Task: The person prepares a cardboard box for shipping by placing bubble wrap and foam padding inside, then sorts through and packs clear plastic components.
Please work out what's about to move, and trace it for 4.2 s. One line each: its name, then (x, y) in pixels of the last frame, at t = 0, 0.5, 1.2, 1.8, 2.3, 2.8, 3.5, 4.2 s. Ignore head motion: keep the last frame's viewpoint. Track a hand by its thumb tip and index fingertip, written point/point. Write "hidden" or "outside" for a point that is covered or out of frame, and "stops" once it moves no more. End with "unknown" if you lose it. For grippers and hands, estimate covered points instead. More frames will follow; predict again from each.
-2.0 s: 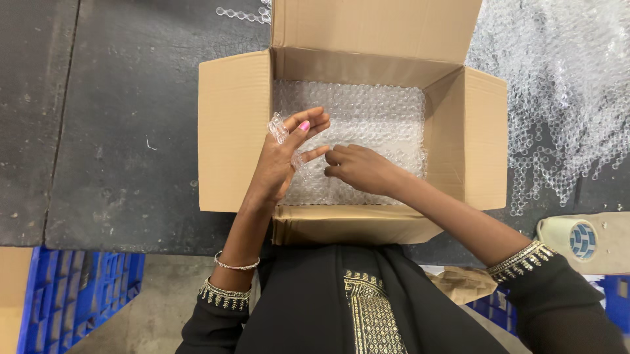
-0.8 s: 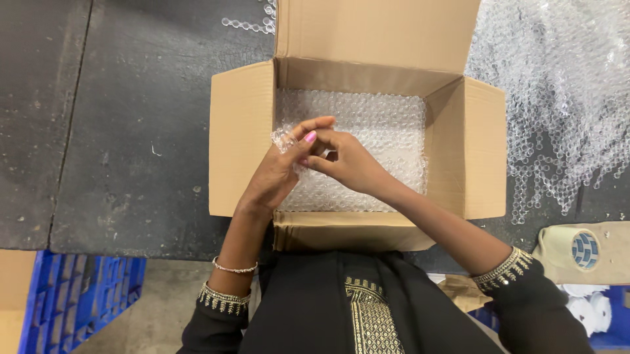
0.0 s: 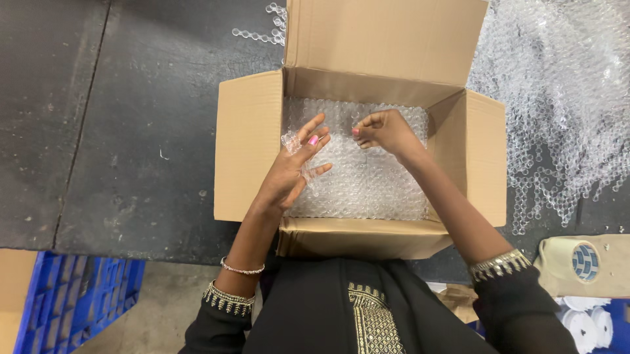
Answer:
small bunch of clear plastic ring strips: (298, 157) (298, 156) (307, 165) (304, 164) (308, 156) (311, 154) (254, 164) (256, 164)
left hand: (314, 137)/(320, 118) (316, 138)/(325, 121) (322, 143)/(338, 132) (321, 142)/(342, 136) (324, 137)/(345, 132) (318, 129)/(342, 126) (233, 134)/(252, 107) (242, 131)/(263, 104)
right hand: (354, 129)/(356, 131) (356, 119)/(360, 115) (340, 153)/(337, 156) (431, 124)/(432, 123) (327, 164)/(322, 153) (320, 160)/(322, 162) (317, 120)/(319, 126) (333, 112)/(337, 107)

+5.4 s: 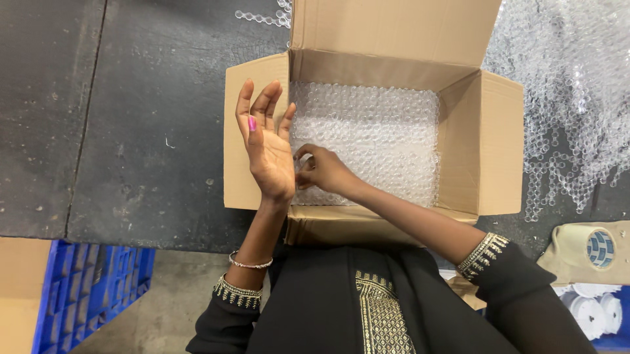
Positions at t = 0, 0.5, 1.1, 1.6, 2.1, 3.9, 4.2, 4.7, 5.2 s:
white foam sheet: hidden hidden hidden hidden (415, 254) (452, 296) outside outside outside
left hand: (253, 123)/(250, 83) (254, 123)/(257, 85) (259, 122)/(263, 85) (313, 123)/(298, 92) (241, 163)/(216, 132) unknown
right hand: (296, 177)/(296, 161) (372, 156)/(369, 151) (376, 163)/(370, 156) (437, 146)/(439, 117) (497, 270)/(482, 267) (479, 323)/(475, 311) outside outside outside

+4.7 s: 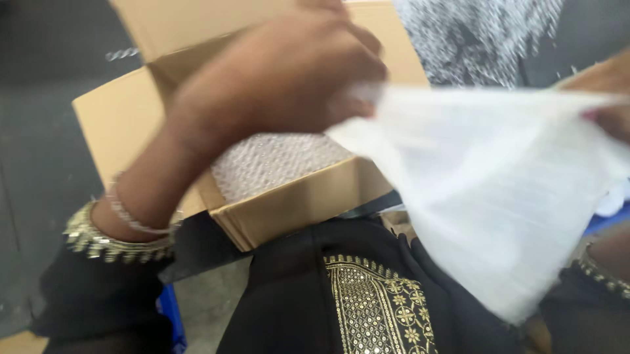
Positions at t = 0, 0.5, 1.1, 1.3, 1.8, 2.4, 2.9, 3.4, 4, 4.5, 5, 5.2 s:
white foam sheet: (492, 182) outside (218, 86) (229, 97) (236, 108) (240, 107) (240, 107) (239, 104) stops
left hand: (369, 105)/(368, 94) outside (182, 163)/(192, 147) (202, 164)/(206, 158) (234, 170)/(220, 141) (247, 147)/(220, 82) (247, 152)/(219, 81) (235, 166)/(214, 84) (237, 166)/(217, 86) (238, 166)/(218, 83) (244, 165)/(220, 83) (244, 163)/(221, 82)
right hand: (502, 100)/(475, 94) outside (326, 96)/(314, 97) (331, 101)/(314, 100) (332, 113)/(317, 112) (317, 130)/(324, 126) (275, 118)/(247, 74) (288, 133)/(245, 75) (265, 84)/(249, 48) outside outside outside

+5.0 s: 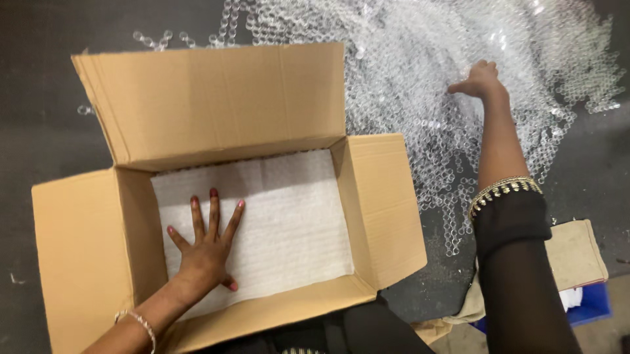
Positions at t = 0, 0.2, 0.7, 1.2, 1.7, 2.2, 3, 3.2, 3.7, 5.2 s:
large bunch of clear plastic ring strips: hidden hidden (495, 64) (519, 47) (479, 58) (500, 52) (314, 276) outside outside (251, 289)
right hand: (444, 91)/(484, 60) (450, 90)/(483, 69) (467, 79)/(480, 75) (489, 51)/(509, 32) (460, 56)/(496, 51) (490, 37)/(496, 37) (313, 284)/(294, 271) outside outside (230, 287)/(223, 279)

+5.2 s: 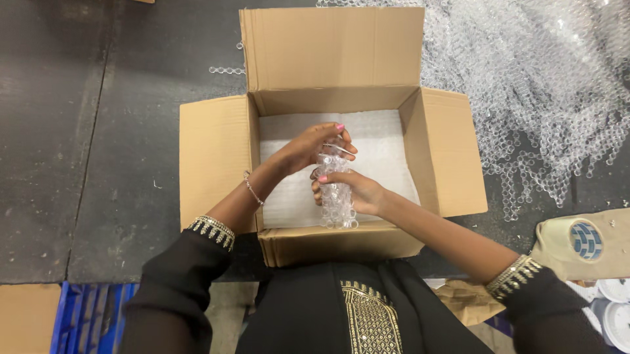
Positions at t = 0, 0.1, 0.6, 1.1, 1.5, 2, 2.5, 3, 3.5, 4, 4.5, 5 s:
large bunch of clear plastic ring strips: (336, 187) (336, 189) (337, 192) (335, 195) (337, 177) (330, 152) (317, 134) (330, 127) (329, 146) (325, 143) (318, 145) (304, 148)
left hand: (340, 126)/(346, 143) (344, 135)/(350, 157) (338, 124)/(359, 141) (343, 149)/(352, 161) (323, 125)/(327, 130) (332, 125)/(345, 137) (325, 108)/(329, 109) (332, 101)/(330, 101) (334, 132)/(338, 131) (332, 132)/(334, 132) (323, 130)/(326, 128) (314, 129)/(317, 135)
right hand: (323, 178)/(315, 177) (324, 183)/(316, 182) (324, 191)/(316, 186) (323, 191)/(316, 188) (324, 169)/(321, 167) (323, 146)/(317, 145) (332, 136)/(313, 151) (359, 122)/(343, 116) (345, 117)/(334, 132) (338, 124)/(330, 132) (331, 132)/(324, 133) (330, 140)/(322, 138)

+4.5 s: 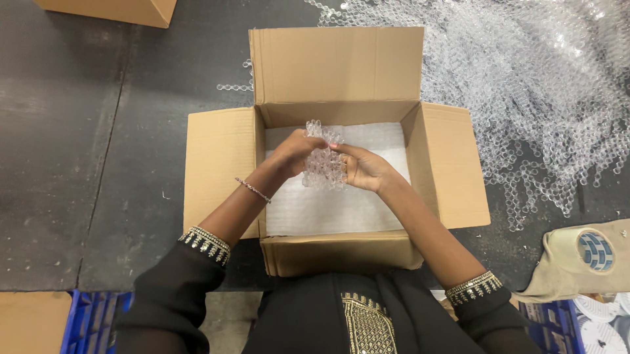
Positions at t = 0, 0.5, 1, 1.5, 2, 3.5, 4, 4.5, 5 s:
large bunch of clear plastic ring strips: (322, 158) (308, 160) (241, 177) (217, 197) (217, 195) (311, 151) (327, 149) (313, 145) (311, 148)
small bunch of clear plastic ring strips: hidden (336, 158) (307, 152) (285, 153) (286, 154) (275, 150) stops
left hand: (327, 143)/(330, 141) (318, 143)/(321, 148) (244, 149)/(251, 149) (216, 169)/(227, 167) (216, 166)/(228, 164) (314, 117)/(326, 135) (320, 116)/(325, 127) (292, 119)/(303, 136) (292, 120)/(304, 136)
right hand: (334, 145)/(328, 146) (334, 153)/(325, 152) (299, 145)/(300, 147) (282, 137)/(279, 137) (294, 140)/(289, 137) (321, 128)/(306, 137) (324, 140)/(323, 138) (310, 137)/(308, 138) (311, 134)/(310, 131)

